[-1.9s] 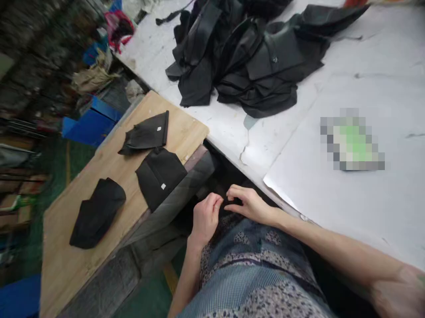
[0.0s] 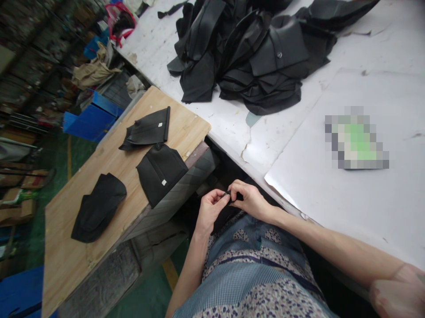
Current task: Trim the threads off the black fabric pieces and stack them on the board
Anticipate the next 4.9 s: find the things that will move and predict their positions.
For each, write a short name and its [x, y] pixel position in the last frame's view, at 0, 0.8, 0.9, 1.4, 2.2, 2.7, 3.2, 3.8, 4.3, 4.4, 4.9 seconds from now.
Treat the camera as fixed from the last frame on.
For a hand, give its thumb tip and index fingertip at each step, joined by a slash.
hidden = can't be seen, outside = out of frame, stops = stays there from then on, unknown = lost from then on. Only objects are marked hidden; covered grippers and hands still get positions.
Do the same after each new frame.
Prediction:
left hand: [230, 195]/[228, 198] [228, 197]/[226, 201] [230, 197]/[227, 202] [233, 200]/[229, 204] [232, 199]/[228, 203] [232, 198]/[228, 204] [231, 201]/[229, 207] [230, 200]/[227, 206] stops
right hand: [231, 202]/[235, 201] [231, 196]/[230, 193] [230, 196]/[231, 192] [234, 200]/[232, 194] [231, 198]/[232, 194] [233, 199]/[233, 195] [234, 201]/[233, 197] [230, 202]/[235, 196] [229, 199]/[232, 195] [229, 201]/[230, 197] [228, 209]/[232, 205]

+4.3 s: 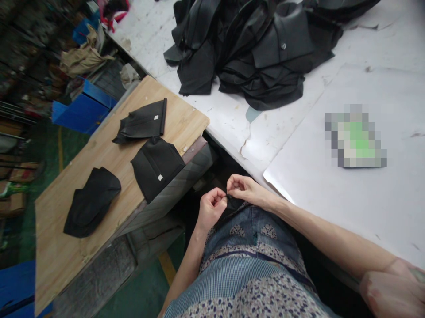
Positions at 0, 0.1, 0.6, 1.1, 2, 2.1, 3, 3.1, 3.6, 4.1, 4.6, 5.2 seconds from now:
black fabric piece: [231, 204] [230, 204] [226, 206] [226, 207] [227, 207] [227, 207] [226, 207] [226, 207] [226, 208] [211, 204] [214, 206] [208, 210]
left hand: [226, 197]/[225, 203] [225, 197]/[224, 203] [223, 197]/[223, 202] [224, 197]/[223, 202] [229, 200]/[225, 204] [228, 199]/[226, 202] [223, 196]/[222, 201] [223, 196]/[221, 202] [224, 198]/[222, 202] [197, 195]/[196, 200] [197, 195]/[196, 199] [183, 196]/[185, 197]
right hand: [227, 195]/[230, 191] [227, 197]/[228, 193] [226, 206]/[229, 201] [225, 197]/[229, 197] [227, 194]/[230, 196] [226, 194]/[230, 196] [225, 195]/[229, 197] [225, 196]/[229, 198] [224, 197]/[230, 198] [223, 194]/[232, 195] [223, 192]/[235, 195] [223, 193]/[236, 192]

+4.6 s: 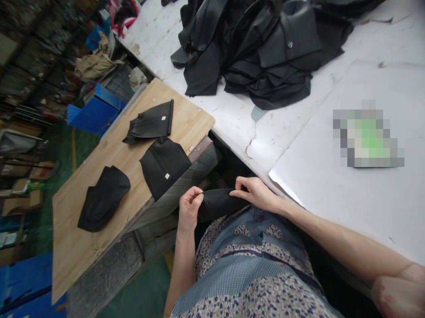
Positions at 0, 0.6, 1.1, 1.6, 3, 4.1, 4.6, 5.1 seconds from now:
black fabric piece: [219, 204] [214, 208] [214, 208] [223, 208] [90, 200] hidden hidden [97, 200]
black fabric piece with white sticker: [165, 166] [165, 166] [165, 166] [165, 166] [165, 166] hidden [202, 178] [221, 213]
left hand: [203, 193]/[202, 198] [190, 194]/[191, 196] [182, 192]/[185, 191] [184, 190]/[188, 194] [76, 225]/[84, 221] unknown
right hand: [228, 191]/[240, 194] [229, 191]/[241, 191] [234, 179]/[237, 185] [240, 170]/[239, 183] unknown

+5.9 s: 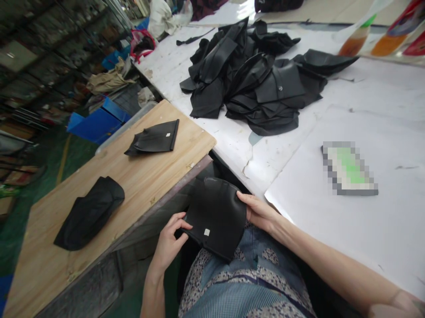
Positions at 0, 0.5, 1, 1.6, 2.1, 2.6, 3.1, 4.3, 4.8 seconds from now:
black fabric piece with white sticker: [214, 217] [206, 220] [209, 221] [210, 228] [219, 226] [212, 222] [214, 223] [214, 220] [214, 219]
left hand: [186, 230]/[190, 230] [176, 230]/[178, 231] [176, 235]/[180, 239] [181, 228]/[184, 232] [189, 218]/[194, 217] [176, 219]/[182, 220] [191, 218]/[191, 208] [188, 212]/[189, 209] [187, 212]/[191, 209]
right hand: [236, 194]/[231, 197] [230, 208]/[230, 206] [231, 206]/[231, 198] [230, 212]/[228, 209] [232, 206]/[229, 204] [234, 200]/[231, 194] [232, 202]/[229, 197] [237, 190]/[230, 190] [234, 196]/[236, 198]

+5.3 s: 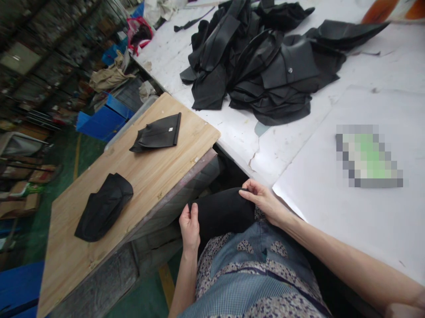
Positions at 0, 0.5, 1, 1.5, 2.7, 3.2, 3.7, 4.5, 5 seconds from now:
black fabric piece with white sticker: [222, 213] [221, 213] [222, 214] [222, 213] [232, 216] [231, 220] [231, 223] [236, 221] [238, 221]
left hand: [196, 204]/[198, 200] [192, 205]/[196, 202] [192, 206]/[196, 207] [191, 205]/[194, 210] [232, 214]/[226, 221] [229, 212]/[225, 219] [232, 206]/[230, 209] [235, 208]/[232, 213] [235, 209]/[234, 213]
right hand: [240, 191]/[245, 192] [239, 191]/[245, 193] [239, 191]/[246, 194] [239, 193]/[245, 194] [232, 215]/[233, 204] [231, 216]/[240, 209] [232, 216]/[239, 214] [233, 208]/[238, 202] [236, 210]/[237, 202]

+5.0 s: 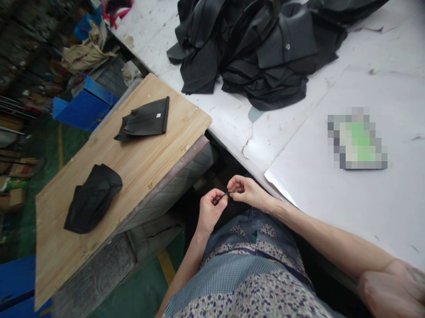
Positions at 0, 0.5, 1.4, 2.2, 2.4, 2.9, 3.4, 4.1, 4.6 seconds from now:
black fabric piece with white sticker: [230, 208] [232, 209] [226, 208] [226, 211] [226, 212] [221, 210] [218, 209] [212, 202] [215, 203]
left hand: [228, 196]/[226, 200] [229, 199]/[228, 203] [222, 195]/[223, 200] [225, 201]/[222, 205] [228, 203]/[223, 207] [214, 198]/[210, 209] [208, 198]/[208, 204] [189, 195]/[189, 203] [196, 194]/[197, 203]
right hand: [228, 196]/[229, 189] [229, 199]/[228, 191] [224, 198]/[228, 197] [224, 200]/[231, 198] [224, 199]/[231, 199] [223, 204]/[230, 201] [222, 202]/[231, 201] [225, 194]/[237, 194] [224, 195]/[230, 197]

